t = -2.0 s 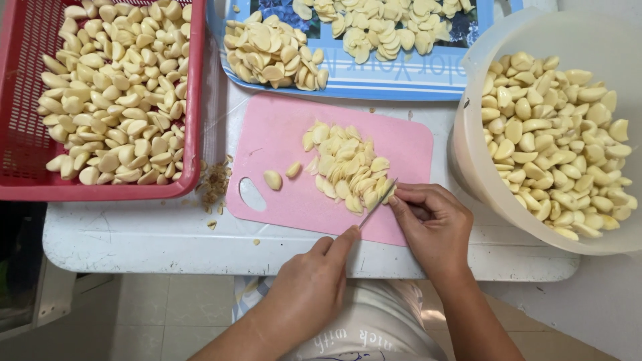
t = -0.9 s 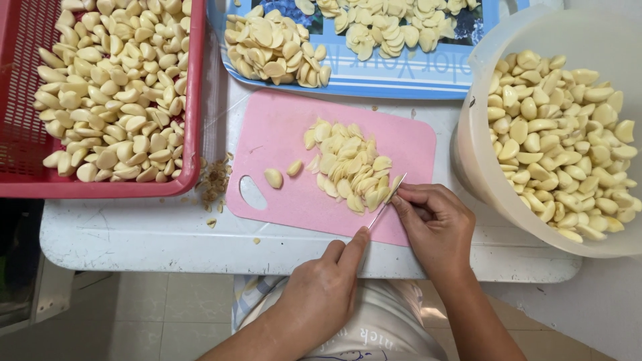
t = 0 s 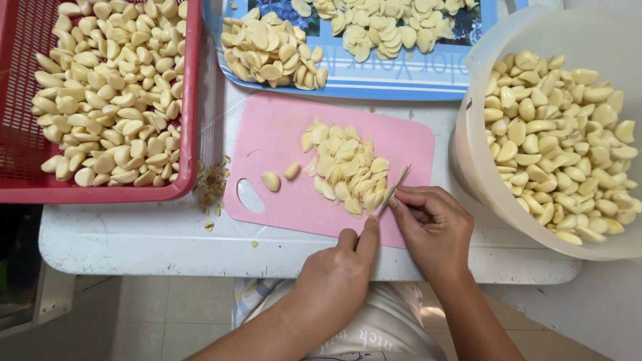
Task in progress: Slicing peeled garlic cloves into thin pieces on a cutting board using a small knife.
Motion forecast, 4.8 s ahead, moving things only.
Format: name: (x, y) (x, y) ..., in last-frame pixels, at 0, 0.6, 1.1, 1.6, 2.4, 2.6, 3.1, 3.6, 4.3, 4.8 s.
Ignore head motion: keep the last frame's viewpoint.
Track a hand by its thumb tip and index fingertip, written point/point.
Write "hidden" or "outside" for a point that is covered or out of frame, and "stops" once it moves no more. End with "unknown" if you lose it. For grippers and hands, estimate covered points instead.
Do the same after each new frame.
small knife with dark handle: (384, 205) (371, 214) (371, 219) (369, 218) (345, 243) (344, 248) (336, 246) (347, 229) (371, 216) (373, 220)
peeled garlic clove: (292, 171) (292, 171) (292, 171) (292, 171) (292, 171) (292, 171) (307, 168) (399, 204) (393, 198) (393, 199)
left hand: (351, 265)/(370, 218) (339, 273)/(354, 231) (342, 279)/(354, 235) (340, 270)/(353, 232) (314, 262)/(340, 245) (312, 268)/(340, 247) (305, 268)/(336, 247) (324, 267)/(337, 233) (344, 268)/(356, 230) (343, 276)/(356, 234)
right hand: (394, 200)/(396, 196) (393, 201)/(397, 196) (392, 202)/(395, 196) (387, 205)/(394, 191) (309, 83)/(304, 57) (281, 63)/(273, 34) (311, 176)/(300, 156) (401, 212)/(399, 194) (394, 204)/(398, 196) (394, 203)/(398, 196)

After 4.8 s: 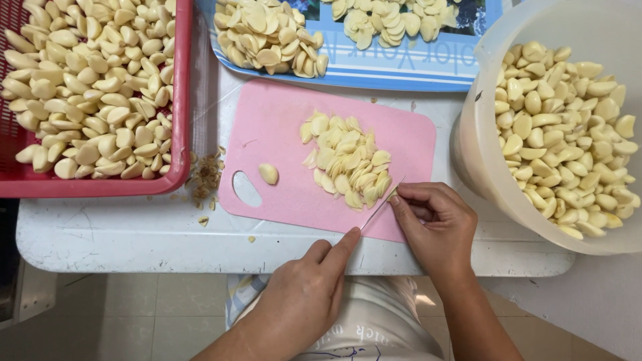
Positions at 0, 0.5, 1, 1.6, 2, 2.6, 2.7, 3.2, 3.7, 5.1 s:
small knife with dark handle: (372, 217) (375, 213) (382, 200) (377, 214) (379, 209) (379, 208) (379, 211) (376, 214) (382, 201) (382, 201)
left hand: (342, 274)/(355, 231) (334, 279)/(356, 229) (346, 261)/(365, 215) (342, 276)/(359, 228) (343, 271)/(361, 224) (345, 267)/(362, 224) (345, 270)/(361, 226) (336, 276)/(358, 228) (340, 264)/(364, 216) (339, 263)/(364, 216)

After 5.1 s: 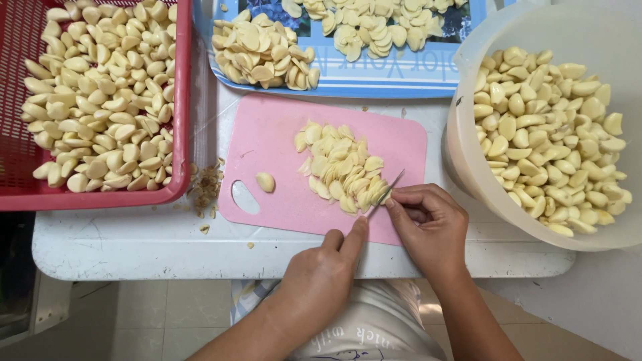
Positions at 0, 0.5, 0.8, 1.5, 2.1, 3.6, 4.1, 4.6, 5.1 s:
small knife with dark handle: (376, 205) (374, 215) (371, 219) (379, 206) (369, 219) (367, 214) (355, 194) (336, 190) (340, 197)
peeled garlic clove: (387, 198) (388, 198) (389, 198) (389, 199) (389, 200) (387, 200) (387, 198) (375, 189) (366, 176)
left hand: (336, 266)/(358, 220) (340, 271)/(358, 228) (327, 282)/(353, 234) (339, 270)/(361, 223) (336, 280)/(352, 234) (321, 273)/(348, 226) (314, 247)/(335, 208) (297, 242)/(325, 205) (310, 248)/(324, 213)
right hand: (389, 200)/(392, 198) (390, 201)/(393, 200) (390, 201)/(394, 200) (389, 202)/(393, 199) (393, 202)/(394, 200) (392, 202)/(391, 195) (382, 203)/(385, 194) (370, 195)/(379, 182) (360, 187)/(373, 159)

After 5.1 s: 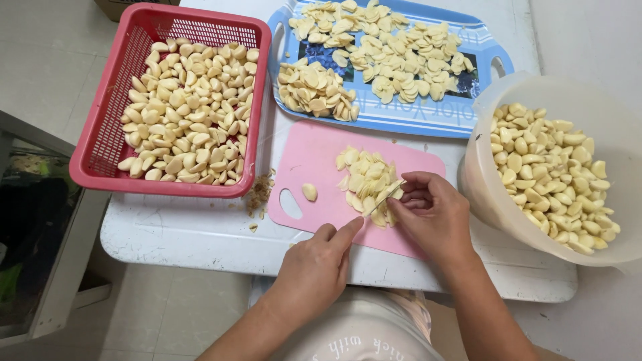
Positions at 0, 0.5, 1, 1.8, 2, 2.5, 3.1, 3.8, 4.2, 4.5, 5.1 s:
small knife with dark handle: (374, 208) (376, 207) (358, 210) (293, 184) (290, 181) (284, 182) (386, 217) (386, 235) (386, 228) (390, 231) (393, 230)
peeled garlic clove: (396, 193) (399, 187) (369, 147) (321, 86) hidden hidden hidden hidden hidden hidden hidden
plump peeled garlic clove: (309, 192) (309, 192) (309, 192) (309, 192) (309, 192) (327, 198) (424, 211) (410, 217) stops
left hand: (345, 251)/(359, 221) (343, 253)/(362, 219) (321, 251)/(344, 215) (287, 221)/(285, 195) (284, 220)/(280, 194) (280, 220)/(277, 195) (363, 254)/(372, 227) (363, 270)/(372, 245) (363, 271)/(372, 239) (363, 278)/(375, 242) (364, 279)/(378, 240)
right hand: (391, 201)/(403, 178) (400, 200)/(397, 191) (384, 209)/(370, 200) (327, 87)/(319, 81) (319, 99)/(309, 90) (331, 205)/(322, 193) (424, 223)/(431, 210) (411, 222)/(413, 214) stops

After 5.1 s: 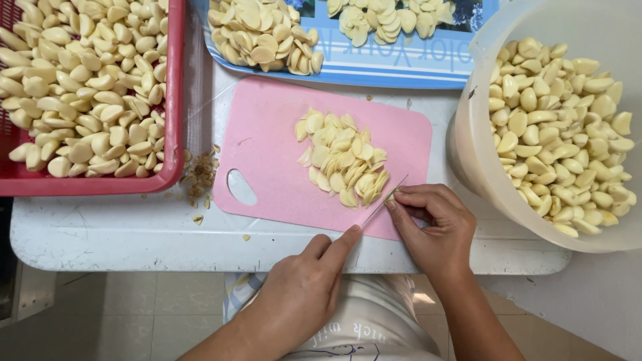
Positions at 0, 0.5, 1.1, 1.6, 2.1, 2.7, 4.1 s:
left hand: (339, 272)/(355, 228) (344, 269)/(361, 224) (346, 267)/(361, 224) (345, 269)/(360, 225) (343, 269)/(359, 226) (341, 258)/(357, 220) (339, 269)/(361, 224)

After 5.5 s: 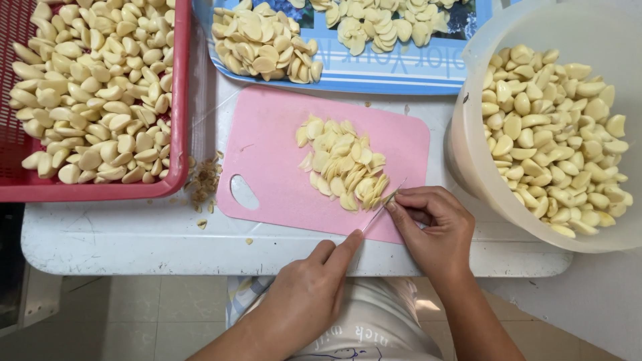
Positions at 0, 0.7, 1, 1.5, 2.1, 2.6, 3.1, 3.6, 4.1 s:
small knife with dark handle: (373, 219) (377, 213) (375, 212) (371, 222) (374, 219) (377, 213) (385, 202) (377, 216) (373, 220)
left hand: (343, 276)/(357, 232) (344, 274)/(361, 228) (332, 277)/(359, 227) (338, 284)/(354, 237) (341, 278)/(356, 233) (339, 273)/(359, 228) (346, 257)/(369, 214) (344, 273)/(360, 230) (338, 278)/(356, 233)

